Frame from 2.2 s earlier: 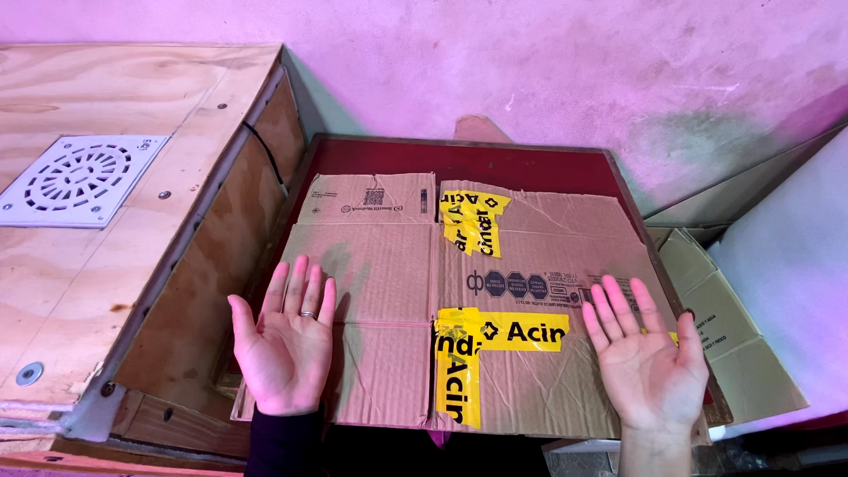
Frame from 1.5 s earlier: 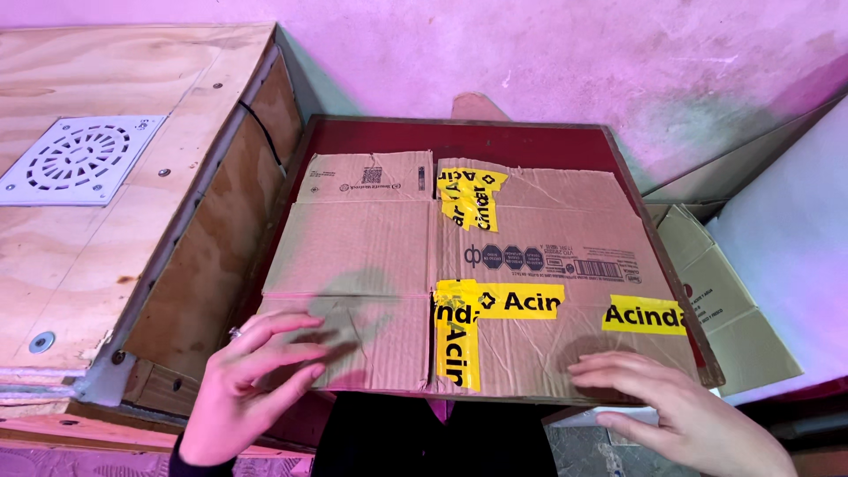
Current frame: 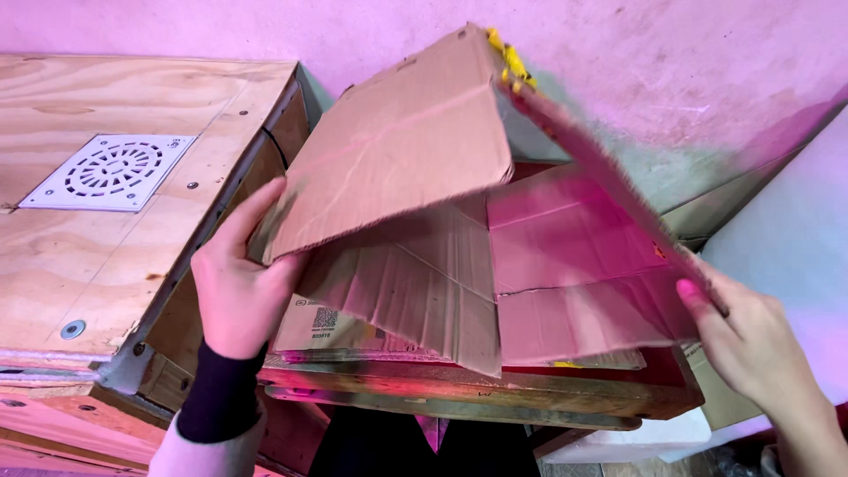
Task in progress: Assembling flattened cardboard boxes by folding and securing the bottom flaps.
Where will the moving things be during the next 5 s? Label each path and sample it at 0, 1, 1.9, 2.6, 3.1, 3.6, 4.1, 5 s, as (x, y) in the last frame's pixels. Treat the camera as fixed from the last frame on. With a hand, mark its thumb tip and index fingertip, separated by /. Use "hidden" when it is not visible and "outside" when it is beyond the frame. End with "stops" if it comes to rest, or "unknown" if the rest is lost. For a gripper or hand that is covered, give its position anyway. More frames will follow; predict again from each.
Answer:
cardboard box with yellow Acindar tape: (477, 212) (498, 116) (510, 143) (512, 147) (510, 172) (507, 175) (503, 170) (496, 169)
left hand: (294, 251)/(282, 184) (153, 46)/(188, 135) (376, 122)/(376, 22) (435, 160)/(384, 55) (426, 162)/(374, 56) (415, 153)/(365, 46) (435, 185)/(372, 152) (390, 138)/(438, 8)

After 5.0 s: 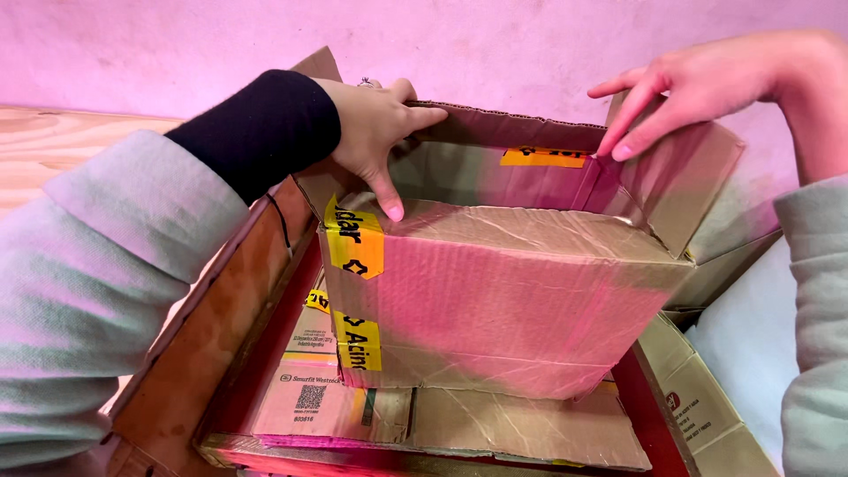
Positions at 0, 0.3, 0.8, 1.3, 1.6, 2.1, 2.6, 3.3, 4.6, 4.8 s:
cardboard box with yellow Acindar tape: (497, 258) (497, 253) (505, 253) (496, 246) (506, 258) (519, 229) (506, 281) (503, 295) (499, 298) (496, 296)
left hand: (395, 228)/(445, 109) (397, 232)/(444, 157) (399, 225)/(374, 161) (365, 207)/(258, 131) (386, 218)/(307, 155) (382, 232)/(399, 188) (417, 375)/(406, 295) (435, 379)/(443, 309) (439, 404)/(448, 402) (434, 395)/(430, 396)
right hand: (622, 159)/(601, 161) (587, 135)/(570, 117) (583, 69)/(569, 89) (587, 154)/(587, 116) (597, 201)/(577, 182) (626, 217)/(620, 160) (575, 350)/(610, 289) (474, 397)/(470, 376) (435, 390)/(453, 393) (432, 397)/(454, 402)

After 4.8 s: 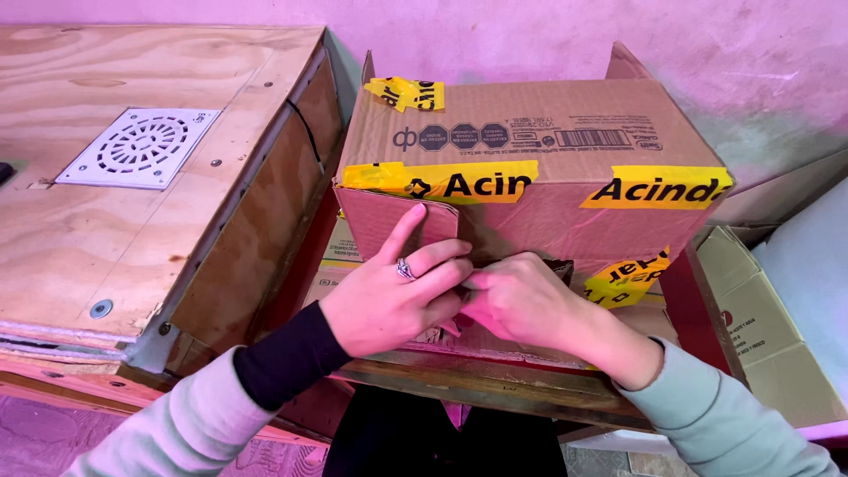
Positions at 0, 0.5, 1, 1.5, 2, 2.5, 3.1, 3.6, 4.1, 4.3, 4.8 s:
cardboard box with yellow Acindar tape: (530, 196) (512, 186) (525, 187) (511, 185) (541, 185) (555, 189) (561, 182) (555, 156) (506, 186) stops
left hand: (458, 296)/(454, 297) (426, 284)/(398, 296) (425, 294)/(410, 298) (420, 262)/(398, 263) (460, 276)/(458, 188) (453, 237)/(450, 171) (374, 113)/(437, 117) (379, 253)/(349, 137) (355, 249)/(300, 183) (461, 227)/(459, 160) (456, 255)/(429, 169)
right hand: (459, 301)/(482, 306) (476, 316)/(451, 317) (455, 304)/(453, 308) (454, 333)/(421, 326) (444, 313)/(451, 312) (473, 267)/(470, 270) (803, 199)/(727, 158) (729, 302)/(752, 216) (776, 264)/(789, 187) (742, 100)/(717, 88) (613, 48)/(607, 61)

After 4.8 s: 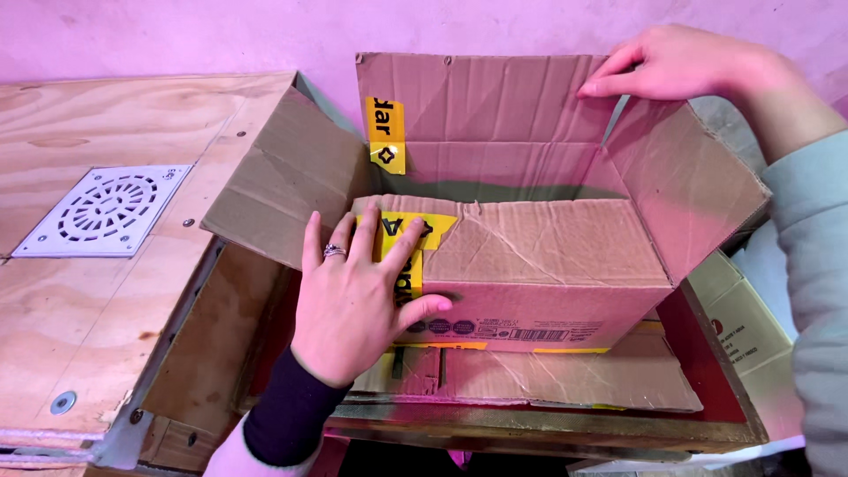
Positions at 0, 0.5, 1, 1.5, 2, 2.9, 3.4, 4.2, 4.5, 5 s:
cardboard box with yellow Acindar tape: (504, 232) (493, 223) (495, 232) (532, 246) (549, 269) (544, 263) (547, 267) (542, 260) (538, 246) (549, 248)
left hand: (454, 306)/(419, 219) (379, 250)/(355, 214) (380, 253)/(296, 212) (477, 328)/(435, 257) (537, 293)/(550, 257) (500, 236)/(475, 214) (477, 223)/(465, 209) (424, 236)/(438, 209) (369, 233)/(349, 194) (435, 204)/(389, 187)
right hand: (588, 87)/(583, 98) (555, 104)/(572, 90) (592, 158)/(590, 150) (597, 203)/(589, 160) (556, 224)/(542, 207) (473, 250)/(489, 233) (502, 258)/(511, 249) (478, 262)/(459, 214) (610, 138)/(587, 125) (665, 151)/(627, 179)

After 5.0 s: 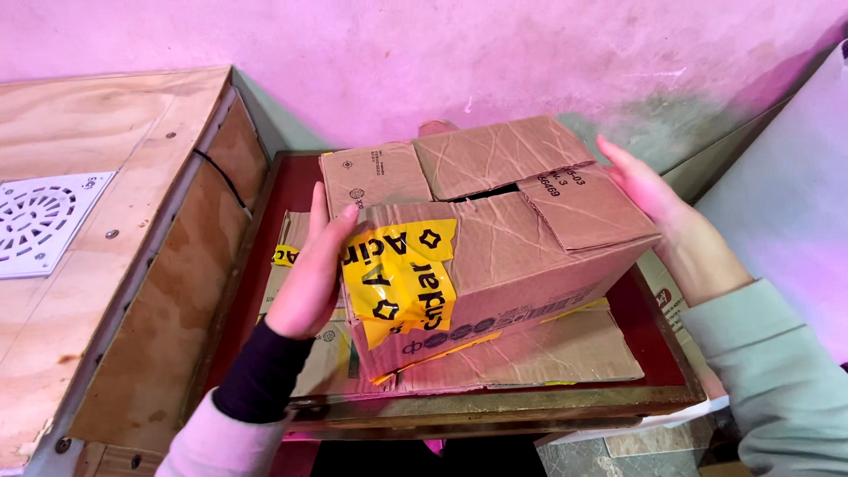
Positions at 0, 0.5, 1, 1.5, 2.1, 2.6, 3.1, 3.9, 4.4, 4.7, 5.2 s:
cardboard box with yellow Acindar tape: (484, 238) (533, 216) outside (842, 324) (687, 347) (657, 346) (647, 330) (683, 315) stops
Natura cardboard box: (464, 360) (464, 360) (464, 360) (464, 360) (464, 360) (464, 360) (464, 360) (464, 360) (464, 360) (439, 292) (436, 284)
left hand: (358, 203)/(318, 186) (417, 207)/(405, 162) (727, 185)/(779, 60) (800, 225)/(847, 175) (671, 281)/(694, 255) (641, 287)/(665, 263) (675, 262)/(683, 247) (396, 328)/(398, 262) (298, 356)/(266, 313) (316, 421)/(273, 316) (288, 406)/(261, 306)
right hand: (590, 135)/(561, 164) (773, 186)/(698, 188) outside outside (777, 418)/(746, 415) (736, 407)/(704, 409) (714, 362)/(723, 394) (702, 320)/(701, 292) (582, 325)/(596, 281) (590, 328)/(600, 282) (593, 392)/(601, 275)

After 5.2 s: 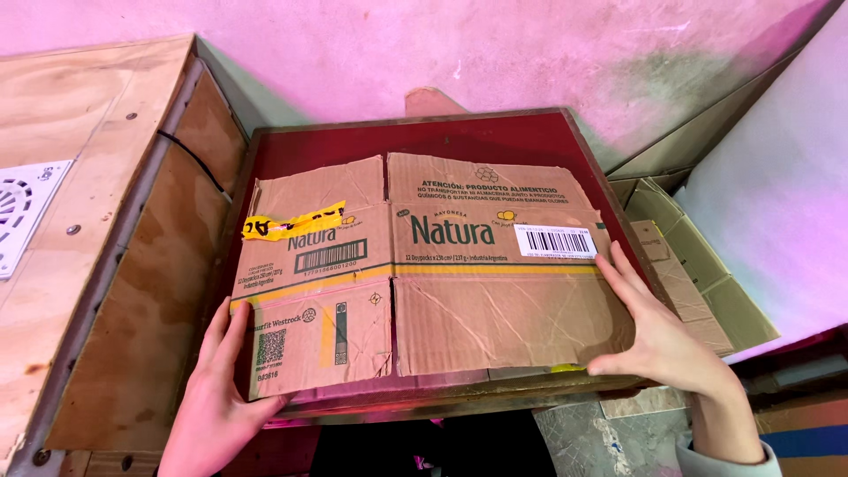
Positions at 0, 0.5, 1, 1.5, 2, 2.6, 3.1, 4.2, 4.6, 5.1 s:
Natura cardboard box: (424, 272) (419, 221) (418, 211) (473, 150) (455, 188) (460, 189) (455, 195) (451, 197) (462, 209) (448, 206)
left hand: (279, 398)/(243, 299) (256, 364)/(218, 266) (264, 333)/(268, 353) (205, 314)/(228, 365) (216, 285)/(46, 221) (327, 249)/(244, 167) (371, 249)/(339, 219) (398, 264)/(356, 220) (407, 266)/(363, 217) (296, 271)/(181, 193)
right hand: (589, 369)/(597, 251) (595, 330)/(609, 240) (639, 170)/(625, 129) outside (556, 60)/(542, 6) (580, 52)/(549, 16) (542, 51)/(543, 39) (508, 40)/outside (549, 135)/(566, 72) (547, 165)/(529, 120)

